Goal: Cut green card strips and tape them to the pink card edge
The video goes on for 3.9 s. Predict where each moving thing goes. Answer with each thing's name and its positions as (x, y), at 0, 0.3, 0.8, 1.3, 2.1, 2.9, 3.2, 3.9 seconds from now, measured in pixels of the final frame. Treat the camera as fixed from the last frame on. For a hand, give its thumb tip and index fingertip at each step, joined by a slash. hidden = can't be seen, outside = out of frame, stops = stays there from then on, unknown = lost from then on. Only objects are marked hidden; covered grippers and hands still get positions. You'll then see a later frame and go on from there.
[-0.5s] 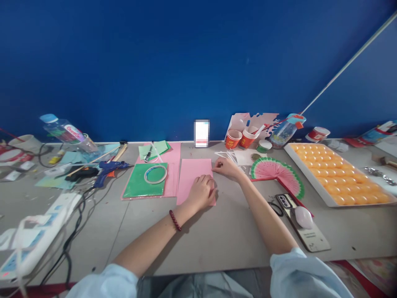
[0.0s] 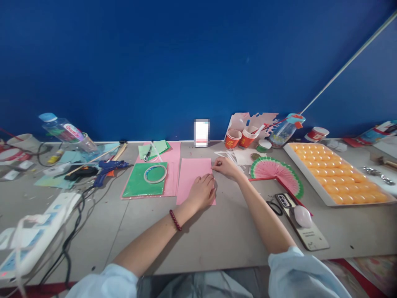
pink card sheet: (195, 180) (195, 181) (195, 182) (196, 184) (197, 188) stops

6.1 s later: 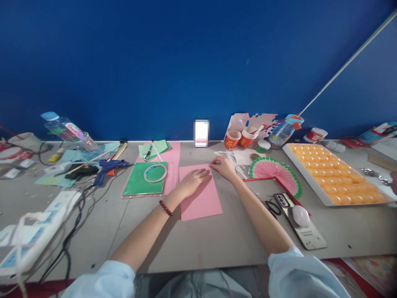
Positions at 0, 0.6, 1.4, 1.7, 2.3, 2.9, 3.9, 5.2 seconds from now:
pink card sheet: (200, 191) (201, 192) (206, 204) (207, 201) (195, 194) (204, 191) (202, 188) (201, 184)
left hand: (201, 179)/(212, 177) (199, 178)/(210, 174) (191, 175)/(200, 169) (199, 174)/(205, 172) (182, 161)/(185, 152) (176, 164)/(182, 160) (199, 175)/(198, 165) (199, 176)/(198, 169)
right hand: (210, 164)/(212, 165) (213, 160)/(213, 162) (214, 163)/(213, 166) (208, 165)/(208, 165) (207, 166)/(203, 154) (228, 167)/(223, 161) (203, 172)/(200, 163) (205, 170)/(205, 161)

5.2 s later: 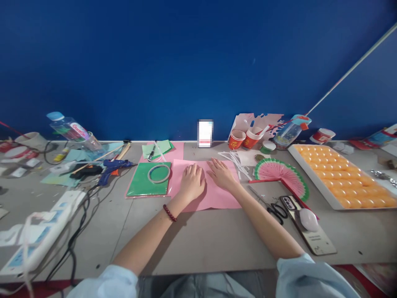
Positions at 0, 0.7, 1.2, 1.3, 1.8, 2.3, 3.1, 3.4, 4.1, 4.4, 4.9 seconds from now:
pink card sheet: (205, 185) (204, 180) (203, 180) (203, 180) (203, 174) (202, 172) (200, 171) (196, 168) (191, 168) stops

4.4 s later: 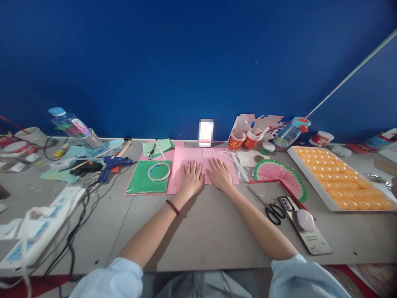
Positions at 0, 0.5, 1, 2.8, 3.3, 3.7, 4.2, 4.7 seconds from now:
pink card sheet: (191, 166) (189, 166) (189, 166) (217, 184) (220, 187) stops
pink card half sheet: hidden (220, 166) (224, 166) hidden hidden (216, 161) (169, 171) (140, 188)

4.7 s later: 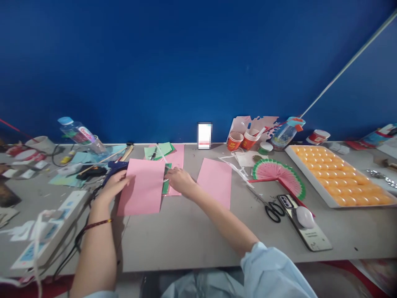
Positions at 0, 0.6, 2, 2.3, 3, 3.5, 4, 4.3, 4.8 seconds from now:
light green card: (158, 151) (158, 151) (163, 143) (169, 140) (196, 164) (205, 172) (195, 176) (196, 178) (196, 173)
left hand: (137, 176)/(135, 176) (136, 172)/(132, 166) (155, 136)/(154, 135) (160, 133)/(159, 131) (183, 167)/(179, 164) (186, 175)/(184, 182) (201, 185)/(203, 189) (202, 189)/(198, 197) (197, 182)/(196, 187)
right hand: (171, 180)/(167, 181) (191, 166)/(187, 165) (188, 164)/(186, 163) (187, 161)/(186, 156) (211, 167)/(214, 169) (220, 176)/(224, 180) (213, 183)/(216, 187) (215, 182)/(214, 185) (210, 184)/(211, 189)

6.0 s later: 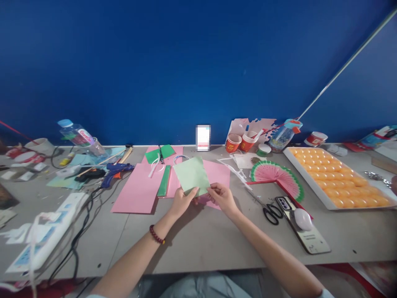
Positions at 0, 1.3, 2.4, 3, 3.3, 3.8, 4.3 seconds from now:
light green card: (192, 176) (194, 178) (189, 178) (187, 177) (186, 176) (179, 174) (181, 174)
black-handled scissors: (265, 208) (265, 208) (264, 208) (262, 210) (236, 198) (213, 195) (214, 196)
left hand: (199, 188)/(198, 198) (201, 191)/(198, 204) (200, 188)/(200, 195) (199, 187)/(199, 197) (198, 186)/(198, 190) (192, 183)/(193, 190) (194, 184)/(193, 188)
right hand: (207, 188)/(208, 191) (218, 180)/(217, 182) (275, 216)/(270, 209) (265, 219)/(268, 217) (234, 201)/(234, 201) (212, 202)/(215, 202) (212, 202)/(215, 201)

